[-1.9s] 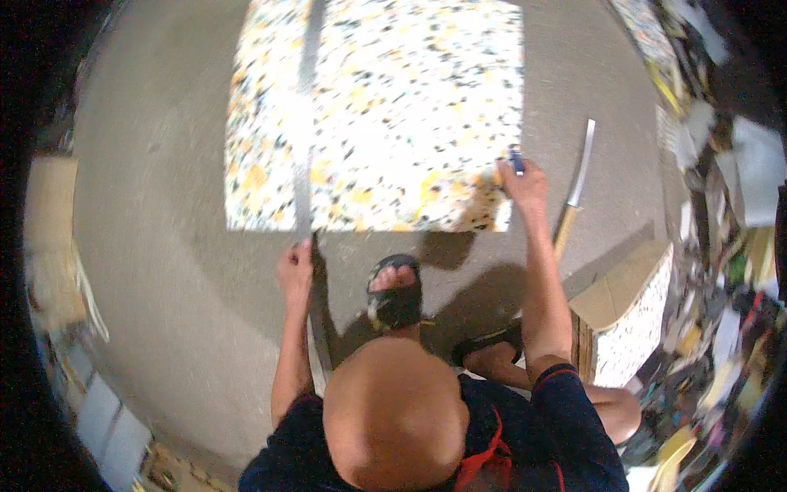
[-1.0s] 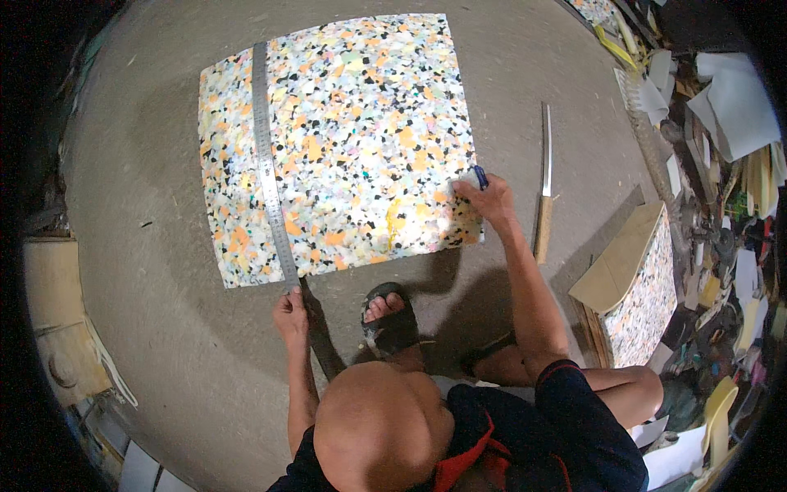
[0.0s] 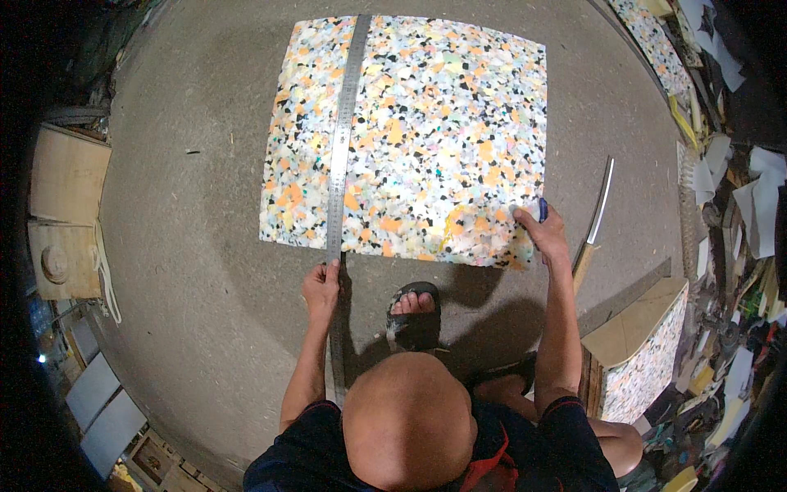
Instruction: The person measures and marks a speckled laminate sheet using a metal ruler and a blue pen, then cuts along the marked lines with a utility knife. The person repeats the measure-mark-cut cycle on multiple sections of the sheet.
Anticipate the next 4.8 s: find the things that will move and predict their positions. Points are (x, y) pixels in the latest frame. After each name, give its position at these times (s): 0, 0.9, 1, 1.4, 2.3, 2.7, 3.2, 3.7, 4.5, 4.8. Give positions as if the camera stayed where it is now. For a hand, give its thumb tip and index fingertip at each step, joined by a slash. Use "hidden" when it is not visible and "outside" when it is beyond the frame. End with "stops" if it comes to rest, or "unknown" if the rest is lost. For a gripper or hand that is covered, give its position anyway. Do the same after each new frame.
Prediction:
long metal ruler: (336, 203) (337, 212) (338, 213) (338, 212) (337, 220) (338, 216) (337, 108) (356, 183) (365, 190) (349, 204)
blue marker pen: (542, 212) (540, 216) (541, 216) (541, 216) (541, 220) (545, 225) (581, 227) (527, 241) (547, 224) (541, 243)
left hand: (333, 260)/(333, 280) (331, 265)/(331, 286) (333, 265)/(332, 285) (333, 265)/(332, 285) (334, 267)/(332, 287) (328, 264)/(326, 282) (238, 184)/(230, 202) (278, 167)/(265, 163) (284, 179)/(270, 152) (266, 184)/(259, 165)
right hand: (516, 212)/(528, 212) (511, 220)/(524, 213) (511, 219)/(524, 213) (511, 219)/(525, 213) (513, 222)/(526, 216) (514, 223)/(530, 215) (564, 218)/(574, 221) (517, 242)/(523, 241) (528, 219)/(537, 221) (512, 236)/(519, 238)

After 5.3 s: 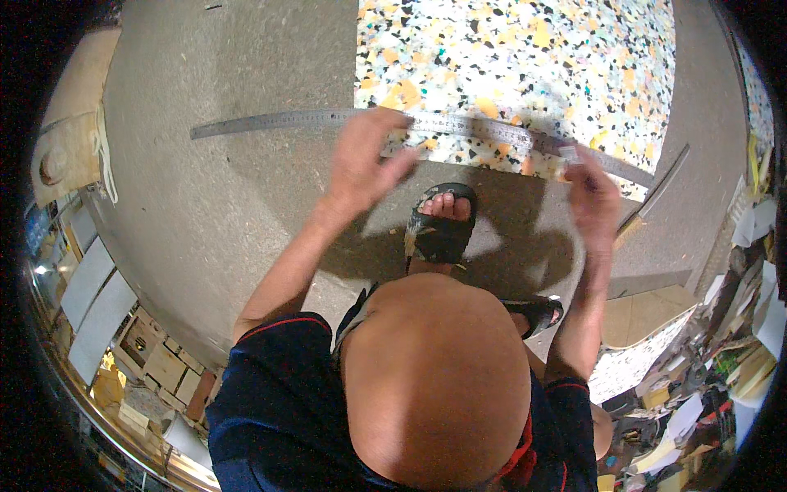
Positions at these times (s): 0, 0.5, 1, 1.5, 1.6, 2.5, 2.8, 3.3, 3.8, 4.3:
long metal ruler: (430, 123) (430, 123) (430, 123) (430, 123) (430, 123) (417, 121) (417, 121) (419, 118) (472, 48) outside
blue marker pen: (571, 155) (469, 152) (469, 139) (452, 88) (430, 91) (415, 94) (419, 91) (422, 85) (534, 122) (541, 149)
blue pen cap: hidden (430, 177) (427, 185) (331, 148) (315, 127) (318, 99) (318, 98) (321, 95) (294, 49) outside
left hand: (409, 147)/(399, 121) (434, 186)/(432, 172) (430, 195)/(416, 196) (353, 157)/(337, 161) (345, 132)/(324, 135) (350, 117)/(321, 110) (350, 117)/(322, 111) (349, 113)/(321, 110) (326, 46)/(300, 61) outside
right hand: (577, 177)/(578, 156) (442, 168)/(444, 172) (437, 161)/(441, 165) (432, 105)/(429, 96) (412, 106)/(413, 98) (395, 105)/(399, 101) (397, 101)/(402, 98) (407, 95)/(408, 88) (527, 152)/(527, 120) (534, 161)/(535, 142)

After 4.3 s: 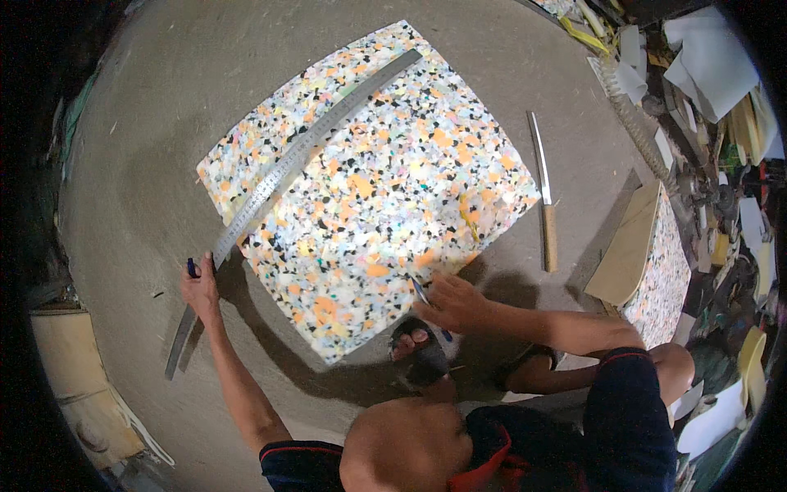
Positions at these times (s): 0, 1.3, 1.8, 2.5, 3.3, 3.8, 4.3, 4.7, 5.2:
long metal ruler: (268, 184) (281, 119) (260, 172) (242, 185) (247, 184) stops
blue marker pen: (427, 301) (389, 73) (387, 100) (216, 163) (224, 162) (223, 163) (224, 163) (227, 147) (313, 135)
blue pen cap: (192, 267) (189, 185) (291, 152) hidden hidden hidden hidden hidden (270, 179)
left hand: (204, 250)/(200, 271) (204, 177)/(194, 195) (298, 154)/(280, 155) (267, 170)/(264, 151) (285, 167)/(265, 157) (282, 168)/(264, 157) (280, 168)/(262, 157) (287, 166)/(260, 156) (277, 185)/(259, 184)
right hand: (430, 312)/(418, 304) (371, 87)/(381, 58) (369, 113)/(376, 82) (211, 178)/(214, 175) (219, 179)/(222, 177) (217, 179)/(220, 177) (218, 178)/(222, 177) (221, 159)/(219, 155) (304, 150)/(302, 126)

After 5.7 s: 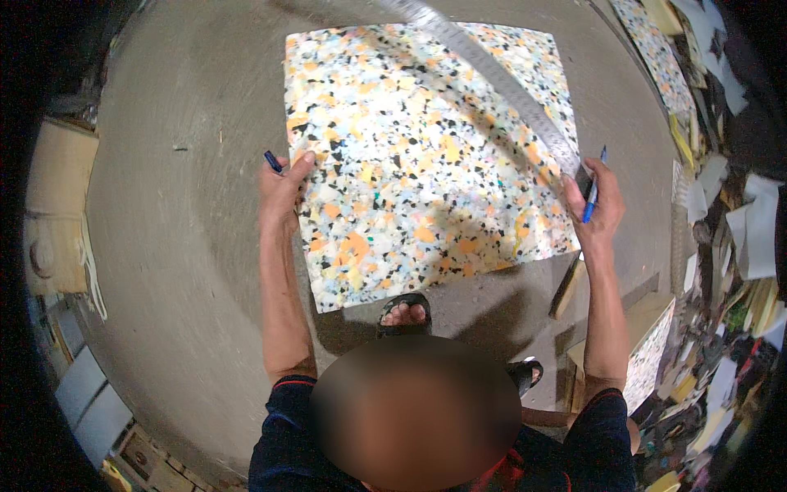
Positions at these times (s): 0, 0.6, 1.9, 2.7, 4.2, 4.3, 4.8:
speckled foam sheet: (430, 157) (452, 108) (464, 97) stops
long metal ruler: (443, 27) outside (356, 146) (381, 179) (351, 145) (349, 144) (323, 111)
blue marker pen: (594, 188) (547, 176) (436, 268) (434, 264) (427, 234) (425, 215) (303, 29)
blue pen cap: (273, 161) (296, 104) (294, 68) stops
left hand: (304, 149)/(282, 160) (327, 95)/(319, 104) (316, 76)/(296, 54) (322, 76)/(302, 56) (313, 81)/(289, 56) (313, 82)/(289, 56) (305, 83)/(288, 59)
right hand: (565, 172)/(589, 155) (506, 163)/(537, 140) (409, 263)/(430, 239) (413, 265)/(427, 234) (413, 233)/(413, 191) (414, 219)/(412, 174) (296, 31)/(302, 26)

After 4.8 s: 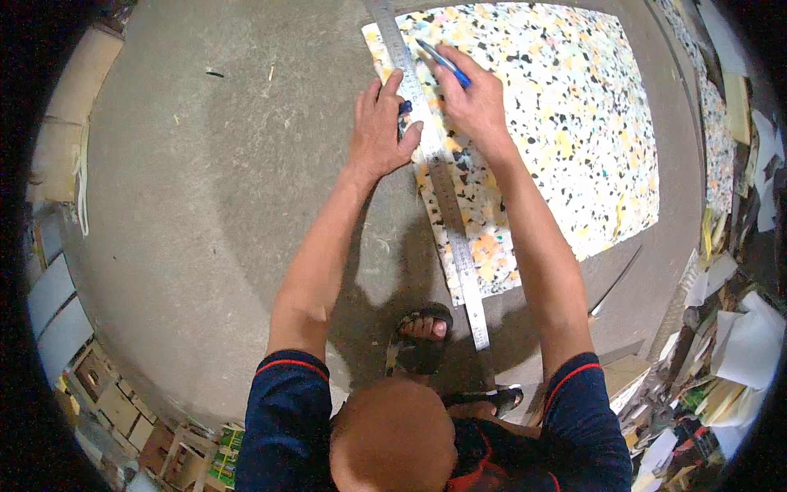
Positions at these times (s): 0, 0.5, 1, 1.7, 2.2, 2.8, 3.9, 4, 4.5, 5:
speckled foam sheet: (535, 138) (535, 138) (535, 138) (535, 138) (535, 138) (535, 138) (565, 127) (570, 127) (557, 143) (597, 199)
long metal ruler: (444, 191) (439, 182) (454, 220) (469, 257) (446, 195) (440, 183) (509, 226) (498, 255) (437, 346) (456, 325)
blue marker pen: (445, 64) (417, 30) (465, 156) (508, 327) (465, 134) (420, 3) (593, 254) (598, 260) (583, 271) hidden
blue pen cap: (405, 107) (405, 108) (410, 111) (407, 108) (405, 105) (403, 104) (513, 186) (495, 212) (406, 331) (402, 316)
left hand: (417, 126)/(400, 82) (418, 125)/(399, 102) (422, 128)/(405, 82) (423, 125)/(411, 82) (417, 124)/(397, 77) (409, 121)/(397, 75) (504, 227)/(506, 180) (491, 255)/(489, 207) (422, 348)/(401, 325) (414, 360)/(400, 345)
right hand: (438, 68)/(441, 51) (408, 33)/(407, 17) (465, 164)/(456, 143) (509, 328)/(504, 314) (453, 145)/(470, 157) outside/(415, 11) (594, 245)/(581, 249) (604, 245)/(586, 243) (606, 250)/(598, 230) (512, 353)/(490, 353)

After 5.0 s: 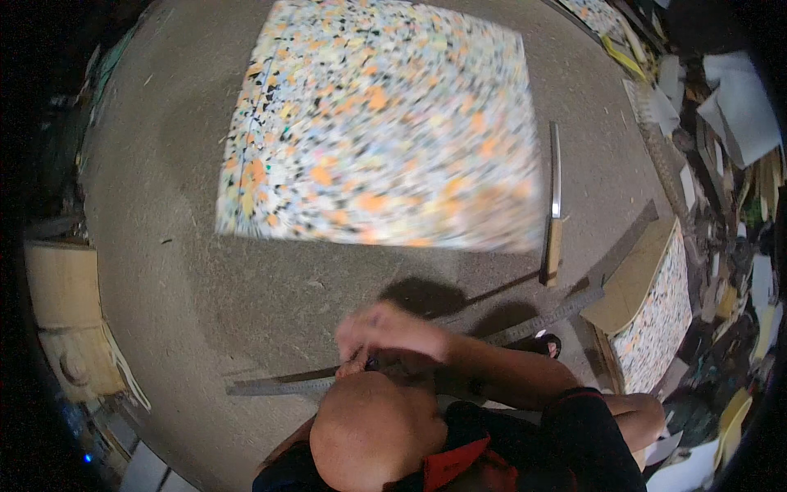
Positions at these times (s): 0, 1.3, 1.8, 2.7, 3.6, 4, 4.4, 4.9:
speckled foam sheet: (384, 125) (480, 174) stops
long metal ruler: (445, 354) (498, 199) (524, 185) (515, 220) (500, 260) stops
blue marker pen: hidden (622, 91) (568, 80) (575, 94) (510, 235) (494, 245) (495, 251) (495, 253)
blue pen cap: (371, 364) (483, 307) (458, 288) (447, 301) (451, 307) stops
left hand: (404, 407)/(388, 396) (488, 291)/(481, 304) (472, 273)/(461, 289) (474, 297)/(435, 295) (480, 295)/(456, 313) stops
right hand: (341, 325)/(343, 340) (611, 87)/(606, 82) (563, 83)/(561, 75) (562, 98)/(561, 89) (505, 231)/(500, 241) (493, 263)/(489, 261) (497, 268)/(492, 266) (497, 269)/(492, 267)

